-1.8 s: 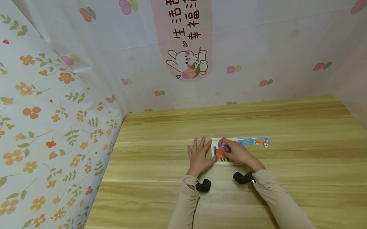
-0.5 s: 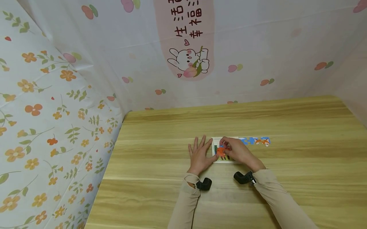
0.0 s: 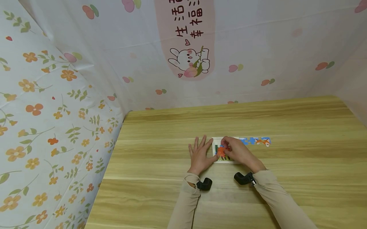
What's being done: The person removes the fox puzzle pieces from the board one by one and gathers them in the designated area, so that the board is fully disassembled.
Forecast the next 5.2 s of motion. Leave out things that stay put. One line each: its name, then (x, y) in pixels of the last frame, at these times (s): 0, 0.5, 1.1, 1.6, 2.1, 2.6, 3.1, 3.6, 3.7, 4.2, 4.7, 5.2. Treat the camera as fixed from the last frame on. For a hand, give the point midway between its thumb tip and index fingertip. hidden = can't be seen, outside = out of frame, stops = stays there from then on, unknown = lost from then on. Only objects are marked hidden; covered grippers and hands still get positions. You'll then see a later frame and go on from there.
green and orange puzzle piece: (220, 150) (226, 147) (245, 146) (248, 149) (248, 151) stops
right hand: (226, 148) (234, 146) (252, 146) (255, 148) stops

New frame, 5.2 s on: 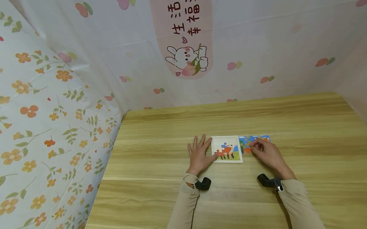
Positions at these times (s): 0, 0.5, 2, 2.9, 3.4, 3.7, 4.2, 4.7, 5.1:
right hand: (255, 148) (256, 148) (237, 152) (232, 149) stops

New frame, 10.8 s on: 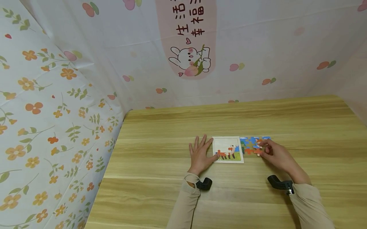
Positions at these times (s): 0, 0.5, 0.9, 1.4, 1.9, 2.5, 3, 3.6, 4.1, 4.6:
right hand: (263, 150) (264, 151) (264, 151) (264, 151) (264, 150) (266, 150) (260, 151) (248, 150) (242, 151) (242, 151)

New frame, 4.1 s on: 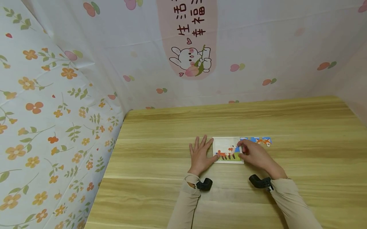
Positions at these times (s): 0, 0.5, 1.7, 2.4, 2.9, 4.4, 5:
white and blue puzzle piece: (235, 149) (235, 150) (235, 149) (235, 150) (235, 150) (241, 149) (248, 150)
right hand: (242, 152) (242, 151) (242, 151) (241, 151) (241, 151) (248, 151) (255, 152)

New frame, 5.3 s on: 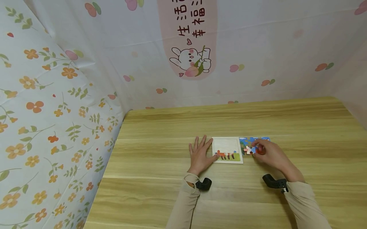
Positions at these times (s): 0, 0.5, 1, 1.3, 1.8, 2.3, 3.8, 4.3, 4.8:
white and blue puzzle piece: (251, 150) (257, 149) (261, 150) (264, 150) (267, 149) (269, 149) (269, 150) (269, 151) hidden
right hand: (257, 151) (263, 150) (268, 151) (271, 151) (274, 151) (275, 151) (275, 152) (278, 148) (258, 150)

